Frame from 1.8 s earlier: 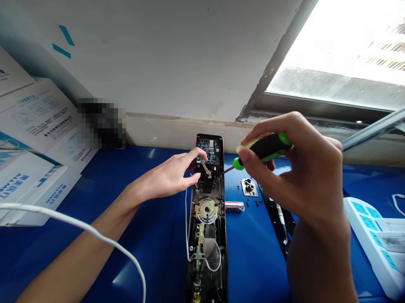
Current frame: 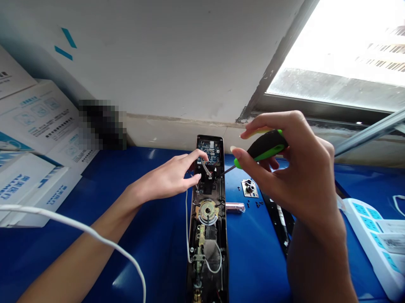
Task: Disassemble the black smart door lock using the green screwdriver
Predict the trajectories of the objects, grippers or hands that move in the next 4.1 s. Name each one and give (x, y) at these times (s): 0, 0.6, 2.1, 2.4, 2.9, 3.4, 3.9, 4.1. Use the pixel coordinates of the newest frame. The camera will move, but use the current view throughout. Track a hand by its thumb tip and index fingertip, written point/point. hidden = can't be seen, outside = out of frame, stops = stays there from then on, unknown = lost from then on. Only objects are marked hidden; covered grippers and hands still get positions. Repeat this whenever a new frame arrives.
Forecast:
right hand: (242, 154)/(247, 134) (241, 155)/(247, 136) (240, 154)/(250, 140) (247, 156)/(251, 138) (240, 151)/(254, 143) (249, 159)/(249, 138) (251, 161)/(252, 132) (244, 159)/(248, 137)

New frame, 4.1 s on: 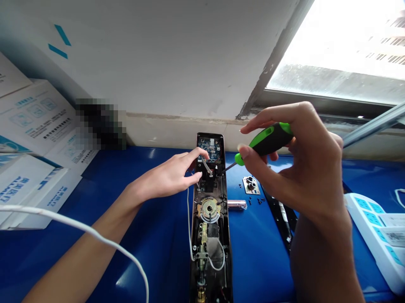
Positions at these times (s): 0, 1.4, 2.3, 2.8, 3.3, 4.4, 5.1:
green and black screwdriver: (261, 144) (260, 144) (259, 144) (258, 144) (258, 145) (326, 122) (323, 126)
left hand: (203, 173)/(209, 160) (203, 174)/(210, 161) (203, 174)/(209, 160) (203, 174)/(209, 160) (203, 174)/(209, 160) (218, 173)/(219, 170) (232, 179)/(233, 180)
right hand: (246, 155)/(250, 132) (241, 153)/(251, 133) (247, 159)/(249, 128) (244, 158)/(249, 128) (239, 158)/(247, 129) (291, 126)/(307, 97) (302, 134)/(326, 97)

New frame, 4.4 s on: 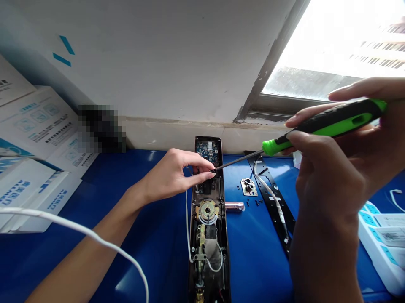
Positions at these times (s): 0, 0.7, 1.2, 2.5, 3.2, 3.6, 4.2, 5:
green and black screwdriver: (310, 129) (312, 130) hidden (292, 157) (233, 139) (218, 145) (218, 146) (218, 154)
left hand: (215, 175)/(216, 172) (229, 181)/(230, 182) (229, 175)/(232, 182) (217, 157)/(218, 154) (192, 168)/(192, 168) (192, 171)/(191, 172) (194, 170)/(195, 170) (198, 171)/(201, 167)
right hand: (280, 132)/(292, 106) (293, 138)/(312, 105) unknown

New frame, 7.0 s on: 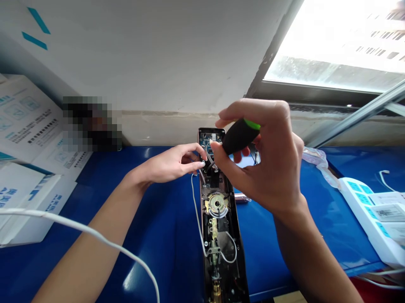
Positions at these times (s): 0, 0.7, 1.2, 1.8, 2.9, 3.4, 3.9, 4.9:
right hand: (227, 146)/(219, 120) (227, 150)/(223, 110) (227, 151)/(228, 109) (224, 152)/(231, 112) (222, 145)/(232, 110) (225, 145)/(230, 116) (229, 146)/(225, 117) (229, 150)/(225, 118)

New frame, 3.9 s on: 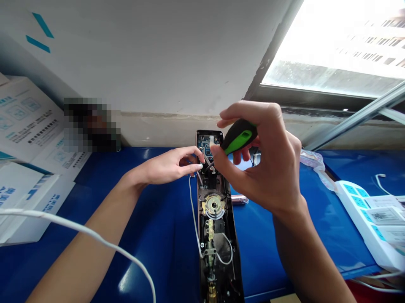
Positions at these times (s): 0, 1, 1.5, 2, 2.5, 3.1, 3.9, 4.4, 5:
green and black screwdriver: (234, 140) (234, 140) (234, 141) (235, 142) (234, 142) (233, 139) (291, 124) (301, 123) (309, 123)
left hand: (206, 168)/(207, 163) (206, 168)/(206, 165) (205, 168)/(206, 165) (205, 169)/(205, 165) (205, 169)/(205, 165) (205, 169)/(205, 165) (204, 172)/(212, 161) (208, 166)/(206, 169) (219, 176)/(217, 174)
right hand: (224, 149)/(219, 121) (225, 152)/(220, 123) (223, 151)/(221, 124) (218, 152)/(226, 127) (218, 154)/(224, 123) (219, 156)/(224, 118) (268, 135)/(312, 94) (275, 129)/(320, 96) (280, 137)/(320, 94)

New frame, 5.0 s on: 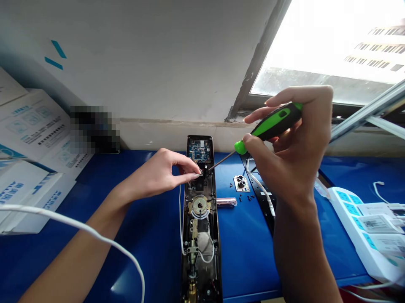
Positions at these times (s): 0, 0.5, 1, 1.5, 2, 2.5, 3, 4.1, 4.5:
green and black screwdriver: (263, 131) (269, 143) (287, 153) (296, 152) (287, 150) (257, 132) (260, 116) (236, 125) (231, 126)
left hand: (201, 177)/(201, 176) (221, 177)/(225, 180) (225, 175)/(228, 179) (230, 177)/(233, 182) (235, 174)/(237, 178) (199, 155)/(200, 154) (195, 160)/(195, 160) (196, 167)/(198, 165) (195, 165)/(198, 155)
right hand: (246, 142)/(265, 108) (263, 150)/(263, 122) (283, 159)/(276, 137) (292, 158)/(288, 137) (282, 160)/(277, 138) (245, 141)/(263, 110) (240, 126)/(264, 90) (224, 136)/(229, 106) (221, 135)/(225, 108)

